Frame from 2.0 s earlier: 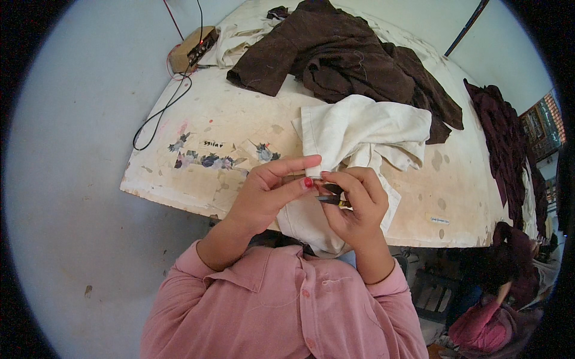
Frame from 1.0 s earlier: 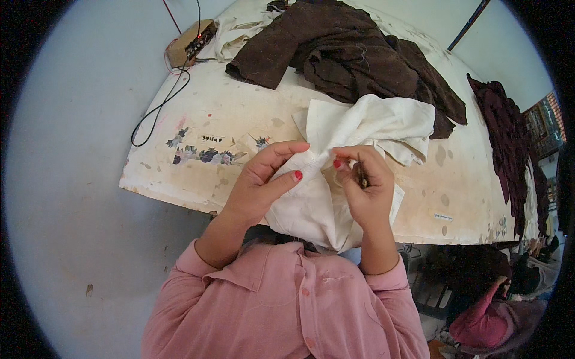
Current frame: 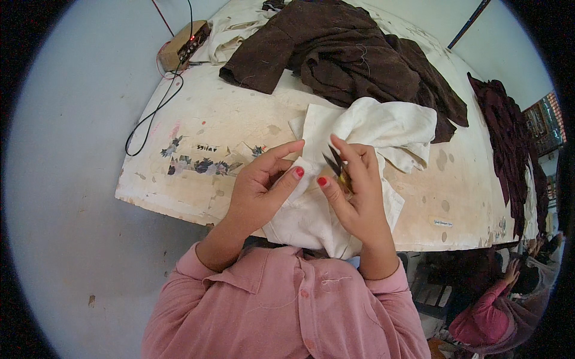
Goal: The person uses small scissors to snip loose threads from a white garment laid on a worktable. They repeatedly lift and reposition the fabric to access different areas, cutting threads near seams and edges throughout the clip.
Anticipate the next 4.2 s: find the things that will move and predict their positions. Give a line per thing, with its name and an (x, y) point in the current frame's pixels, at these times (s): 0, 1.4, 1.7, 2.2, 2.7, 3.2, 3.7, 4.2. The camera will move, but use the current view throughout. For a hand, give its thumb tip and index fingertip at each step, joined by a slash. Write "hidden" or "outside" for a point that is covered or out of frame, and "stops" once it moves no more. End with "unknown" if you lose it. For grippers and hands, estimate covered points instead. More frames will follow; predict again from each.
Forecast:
white garment: (350, 133) (335, 162) (327, 155) (318, 156) (363, 160) (374, 150) (379, 140) (369, 139)
small black and yellow thread snips: (341, 172) (389, 160) (378, 160) (353, 192) (420, 169) (343, 198) (342, 181) (373, 174)
left hand: (296, 176)/(299, 145) (286, 191)/(300, 147) (263, 142)/(268, 96) (250, 187)/(242, 175) (308, 111)/(317, 109) (309, 143)/(322, 103) (312, 163)/(331, 115) (323, 160)/(321, 102)
right hand: (326, 175)/(332, 153) (367, 151)/(382, 127) (347, 157)/(362, 126) (343, 193)/(353, 171) (403, 159)/(412, 139) (329, 192)/(323, 175) (335, 171)/(337, 150) (353, 173)/(348, 172)

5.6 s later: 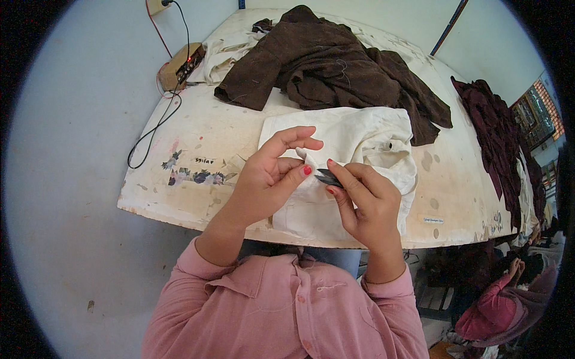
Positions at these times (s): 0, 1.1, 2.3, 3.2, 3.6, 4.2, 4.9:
white garment: (346, 148) (345, 148) (343, 136) (341, 150) (340, 147) (336, 157) (339, 152)
small black and yellow thread snips: (332, 180) (336, 173) (330, 168) (350, 185) (337, 177) (345, 199) (329, 183)
left hand: (307, 170)/(309, 128) (304, 173)/(302, 122) (294, 166)/(296, 145) (300, 170)/(302, 154) (304, 177)/(306, 164) (297, 164)/(292, 144) (303, 174)/(310, 160)
right hand: (333, 187)/(332, 163) (332, 185)/(335, 160) (314, 171)/(321, 141) (326, 181)/(333, 167) (319, 175)/(323, 172) (324, 203)/(322, 189) (327, 190)/(330, 163)

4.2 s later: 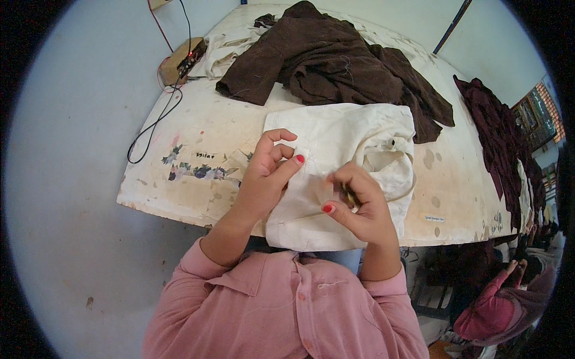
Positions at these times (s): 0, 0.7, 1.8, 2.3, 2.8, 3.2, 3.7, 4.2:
white garment: (340, 153) (342, 148) (342, 151) (342, 150) (344, 140) (342, 150) (343, 145) (338, 164)
small black and yellow thread snips: (349, 196) (332, 179) (329, 184) (329, 181) (346, 175) (335, 176) (347, 173) (371, 149)
left hand: (300, 159)/(295, 139) (306, 169)/(314, 156) (306, 172)/(315, 154) (307, 174)/(316, 154) (307, 178)/(310, 143) (307, 179)/(316, 148) (312, 174)/(310, 145) (308, 201)/(312, 152)
right hand: (327, 199)/(325, 185) (330, 186)/(333, 159) (329, 192)/(328, 169) (329, 188)/(327, 170) (333, 179)/(335, 154) (333, 183)/(329, 167) (324, 177)/(328, 158) (353, 146)/(363, 127)

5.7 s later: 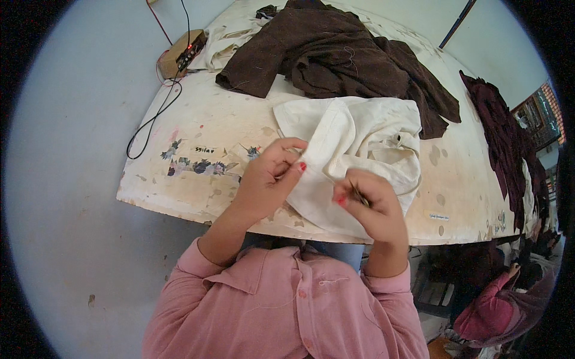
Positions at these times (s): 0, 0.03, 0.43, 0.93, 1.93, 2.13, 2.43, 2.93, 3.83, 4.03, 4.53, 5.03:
white garment: (346, 154) (346, 157) (353, 144) (353, 143) (354, 144) (355, 133) (356, 149) (355, 149) (349, 153) (349, 156) (348, 152) (343, 150)
small black and yellow thread snips: (359, 197) (362, 208) (336, 173) (334, 170) (353, 179) (352, 165) (343, 181) (336, 175) (390, 185) (387, 187) (374, 182) (362, 179)
left hand: (301, 171)/(303, 145) (299, 168)/(300, 143) (304, 167)/(303, 141) (307, 169)/(305, 146) (311, 178)/(320, 158) (309, 176)/(316, 155) (313, 177)/(321, 157) (314, 179)/(321, 158) (290, 167)/(299, 156) (289, 172)/(289, 153) (293, 167)/(289, 156) (288, 136)/(286, 131)
right hand: (340, 213)/(329, 198) (344, 226)/(330, 213) (334, 186)/(332, 153) (338, 181)/(332, 152) (330, 180)/(332, 164) (340, 169)/(341, 149) (337, 187)/(334, 165) (339, 183)/(338, 164) (371, 186)/(372, 178) (361, 195)/(365, 183) (371, 240)/(361, 225) (341, 177)/(338, 177)

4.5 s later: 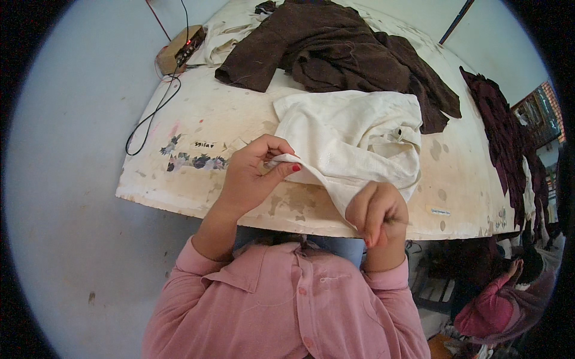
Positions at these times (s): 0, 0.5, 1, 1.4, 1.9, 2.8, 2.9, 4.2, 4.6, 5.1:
white garment: (349, 148) (344, 147) (355, 140) (334, 143) (339, 138) (342, 145) (341, 145) (336, 146) (342, 145) (346, 141)
small black and yellow thread snips: (375, 179) (363, 175) (344, 185) (353, 205) (365, 185) (386, 162) (387, 157) (473, 188) (369, 169) (418, 147)
left hand: (294, 164)/(289, 152) (288, 132)/(286, 127) (297, 166)/(307, 152) (201, 147)/(205, 131) (320, 177)/(318, 161) (307, 141)/(313, 138) (309, 142)/(316, 138) (294, 131)/(303, 125) (318, 136)/(321, 121) (303, 92)/(303, 84)
right hand: (373, 236)/(363, 221) (342, 173)/(339, 173) (325, 194)/(328, 171) (349, 209)/(351, 195) (338, 185)/(350, 160) (373, 157)/(376, 145) (370, 157)/(376, 142) (468, 180)/(465, 174) (363, 165)/(372, 146) (407, 132)/(412, 129)

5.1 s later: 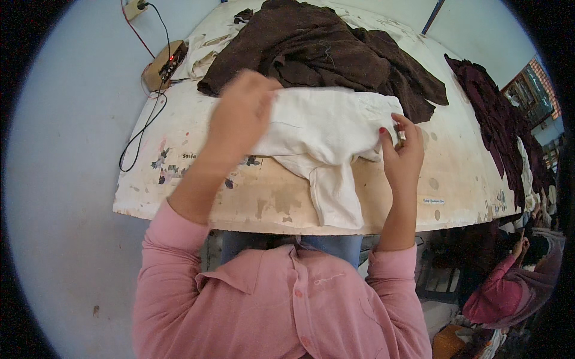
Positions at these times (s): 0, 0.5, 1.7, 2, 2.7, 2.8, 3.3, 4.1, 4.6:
white garment: (323, 139) (324, 138) (317, 142) (310, 73) (300, 136) (290, 162) (306, 165) (306, 162) (308, 168)
small black and yellow thread snips: (400, 136) (379, 189) (370, 162) (470, 102) (461, 164) (430, 197) (393, 181) (352, 171) (387, 184)
left hand: (275, 96)/(275, 89) (302, 149)/(304, 143) (226, 132)/(219, 123) (146, 31)/(142, 25) (165, 119)/(176, 99) (176, 182)/(189, 170) (247, 117)/(237, 94) (191, 71)/(192, 65) (224, 204)/(215, 175)
right hand: (387, 123)/(393, 120) (356, 189)/(356, 181) (352, 166)/(356, 144) (449, 89)/(452, 76) (441, 170)/(443, 158) (411, 209)/(409, 196) (374, 178)/(391, 176) (338, 182)/(350, 147) (374, 183)/(391, 169)

